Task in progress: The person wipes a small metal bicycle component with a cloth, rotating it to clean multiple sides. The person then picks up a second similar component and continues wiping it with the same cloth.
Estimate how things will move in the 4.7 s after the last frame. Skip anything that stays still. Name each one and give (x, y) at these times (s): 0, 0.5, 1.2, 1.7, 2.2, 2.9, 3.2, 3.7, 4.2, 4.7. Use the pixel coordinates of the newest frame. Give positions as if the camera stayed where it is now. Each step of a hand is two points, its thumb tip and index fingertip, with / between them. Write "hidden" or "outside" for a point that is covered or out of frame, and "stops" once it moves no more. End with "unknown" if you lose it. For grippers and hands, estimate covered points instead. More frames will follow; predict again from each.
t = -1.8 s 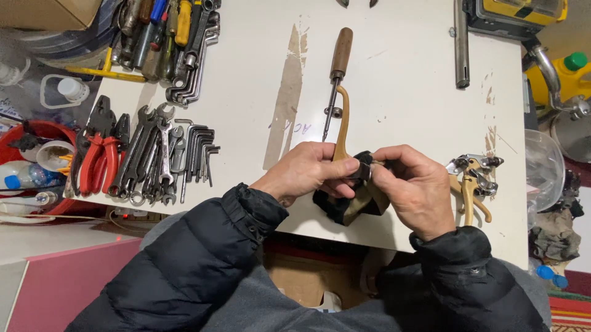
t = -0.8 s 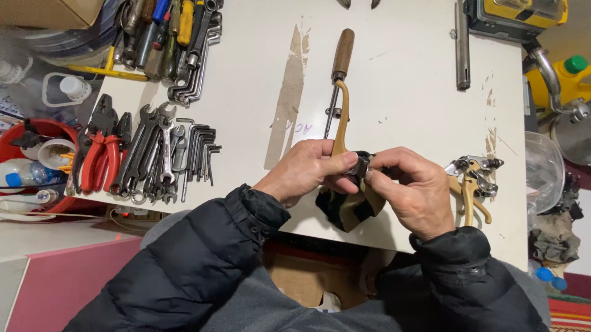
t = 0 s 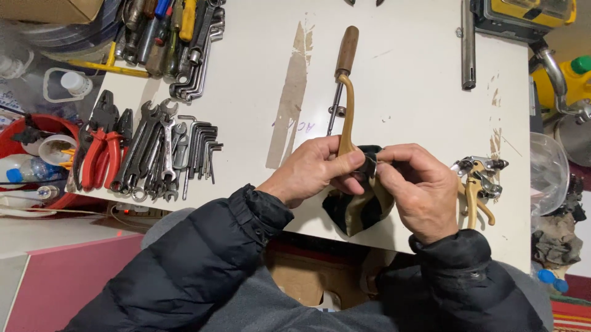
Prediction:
tan bicycle brake lever with metal clamp: (346, 140) (343, 137) (340, 136) (343, 137) (353, 143) (360, 150) (358, 151) (357, 152) (362, 170) (343, 177)
black and khaki striped cloth: (361, 198) (362, 188) (358, 196) (359, 197) (374, 177) (369, 189) (382, 171) (359, 180) (377, 163) (372, 171)
left hand: (364, 153)/(364, 161) (362, 144)/(363, 154) (357, 140)/(354, 156) (361, 148)/(357, 159) (369, 157)/(371, 144) (371, 165)/(372, 151) (373, 161)/(374, 145) (352, 160)/(366, 143) (350, 152)/(366, 143) (356, 156)/(358, 159)
right hand: (378, 166)/(378, 158) (383, 157)/(388, 147) (371, 158)/(373, 152) (377, 162)/(374, 162) (410, 145)/(412, 138) (393, 149)/(394, 143) (428, 136)/(434, 128) (371, 167)/(379, 146) (380, 166)/(387, 148) (380, 165)/(390, 148)

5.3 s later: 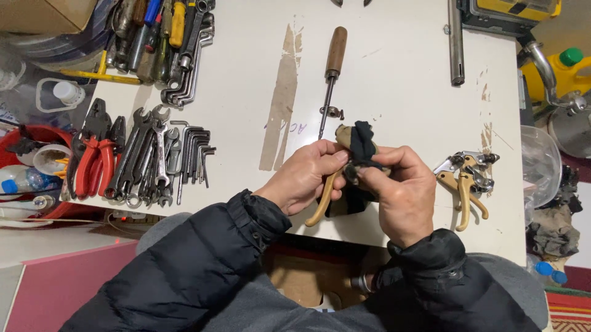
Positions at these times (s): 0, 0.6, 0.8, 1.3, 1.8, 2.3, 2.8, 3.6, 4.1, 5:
tan bicycle brake lever with metal clamp: (331, 180) (330, 184) (330, 184) (325, 175) (332, 172) (334, 171) (336, 170) (340, 167) (325, 164) (333, 153)
black and khaki striped cloth: (358, 164) (359, 167) (360, 177) (357, 170) (351, 174) (351, 176) (354, 178) (350, 181) (363, 162) (350, 170)
left hand: (348, 153)/(348, 154) (351, 158)/(349, 158) (353, 160)/(352, 159) (346, 147)/(347, 148) (344, 151)/(344, 152) (341, 148)/(341, 148) (344, 150)/(346, 149) (344, 151)/(344, 151) (328, 137)/(336, 139) (331, 131)/(337, 137)
right hand: (361, 169)/(373, 161) (364, 172)/(377, 162) (375, 169)/(386, 161) (370, 161)/(378, 148) (357, 172)/(366, 161) (355, 175)/(363, 162) (365, 168)/(371, 158) (361, 171)/(370, 161) (388, 144)/(396, 136) (365, 144)/(371, 137)

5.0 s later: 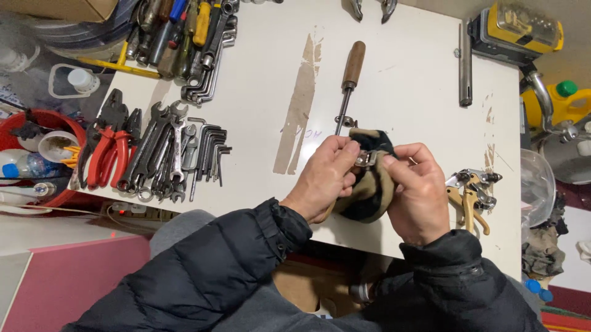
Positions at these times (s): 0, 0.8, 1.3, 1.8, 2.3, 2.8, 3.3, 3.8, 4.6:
tan bicycle brake lever with metal clamp: (355, 163) (351, 161) (337, 166) (334, 158) (343, 166) (353, 187) (347, 184) (353, 183) (359, 164)
black and khaki striped cloth: (369, 181) (361, 187) (373, 181) (410, 178) (394, 169) (383, 178) (374, 173) (391, 176) (390, 177)
left hand: (355, 142)/(358, 148) (353, 136)/(355, 145) (344, 128)/(346, 135) (342, 141)/(344, 136) (355, 151)/(351, 139) (372, 176)/(372, 161) (360, 166)/(365, 158) (370, 169)/(367, 156) (368, 172)/(369, 167)
right hand: (386, 157)/(391, 151) (381, 158)/(377, 142) (410, 144)/(406, 137) (463, 159)/(457, 144) (423, 163)/(428, 144) (388, 176)/(388, 163) (378, 174)/(376, 160) (410, 155)/(412, 146) (407, 154)/(411, 147)

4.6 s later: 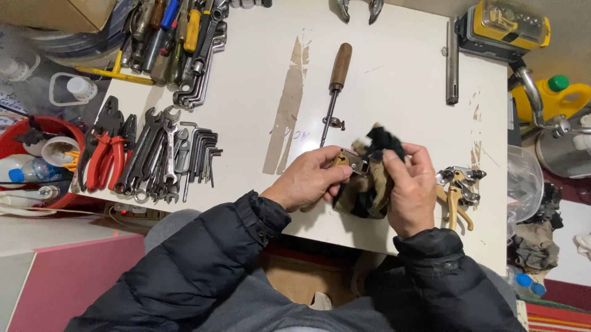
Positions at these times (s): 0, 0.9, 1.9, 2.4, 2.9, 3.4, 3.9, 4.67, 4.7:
tan bicycle brake lever with metal clamp: (341, 163) (343, 169) (342, 176) (344, 178) (338, 180) (310, 204) (327, 172) (315, 200) (315, 200)
black and khaki striped cloth: (370, 175) (363, 173) (360, 175) (361, 176) (353, 178) (352, 179) (355, 176) stops
left hand: (349, 171)/(351, 165) (350, 182)/(352, 177) (354, 188)/(351, 185) (353, 192)/(352, 189) (349, 191)/(353, 188) (349, 192)/(353, 187) (345, 168)/(348, 160) (346, 176)/(346, 171) (347, 177)/(347, 173)
right hand: (385, 153)/(390, 146) (371, 163)/(370, 150) (358, 174)/(361, 158) (357, 173)/(360, 160) (354, 177)/(353, 165) (357, 182)/(354, 171) (361, 170)/(365, 157) (360, 174)/(357, 161) (362, 175)/(358, 162)

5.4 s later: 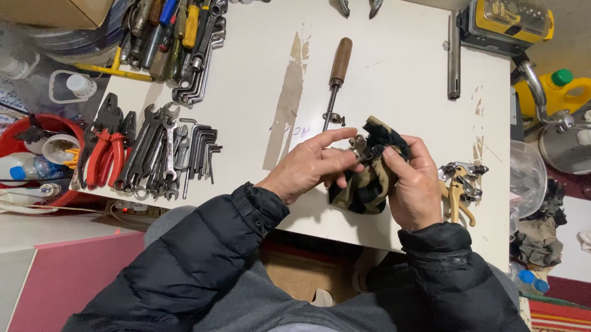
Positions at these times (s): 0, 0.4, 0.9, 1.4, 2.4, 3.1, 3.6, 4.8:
tan bicycle brake lever with metal clamp: (352, 161) (351, 168) (356, 177) (355, 175) (352, 172) (353, 175) hidden hidden
black and khaki striped cloth: (375, 169) (371, 161) (363, 165) (360, 164) (365, 163) (362, 168) stops
left hand: (354, 156)/(355, 133) (355, 181)/(355, 142) (362, 188)/(362, 170) (355, 187)/(360, 169) (357, 179)/(364, 154) (356, 182)/(362, 147) (354, 183)/(362, 148) (352, 183)/(357, 149)
right hand: (389, 149)/(390, 141) (384, 155)/(387, 140) (370, 163)/(377, 146) (362, 168)/(364, 145) (371, 161)/(376, 148) (363, 163)/(364, 157) (360, 162)/(363, 157) (354, 161)/(359, 154)

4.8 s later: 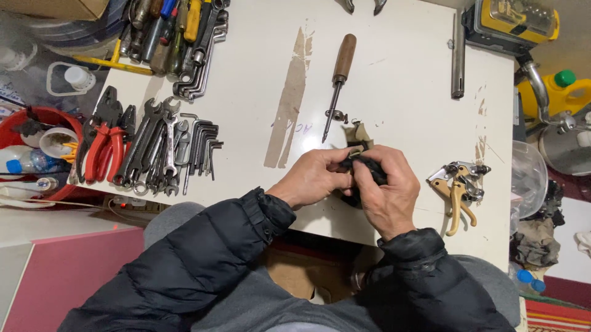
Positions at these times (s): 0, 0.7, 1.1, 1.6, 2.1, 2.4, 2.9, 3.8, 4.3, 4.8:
tan bicycle brake lever with metal clamp: hidden (353, 178) (354, 187) (357, 186) (363, 191) (367, 194) (373, 169) (374, 172) (380, 173) (379, 177)
black and khaki striped cloth: (361, 166) (363, 165) (362, 172) (365, 173) (350, 182) (381, 174) (401, 165) (399, 184) (415, 171) (403, 179)
left hand: (355, 181)/(360, 147) (356, 189)/(364, 172) (353, 194)/(355, 188) (356, 196)/(363, 186) (345, 207)/(343, 208) (372, 201)/(376, 192) (372, 176)/(372, 143) (387, 135)/(392, 153) (397, 149)/(402, 155) (395, 172)/(398, 150)
right hand: (358, 159)/(363, 152) (364, 161)/(362, 156) (365, 173)/(361, 155) (369, 174)/(360, 155) (364, 186)/(347, 173) (384, 179)/(380, 155) (421, 143)/(428, 132) (410, 168)/(414, 151) (445, 151)/(454, 137) (405, 167)/(411, 151)

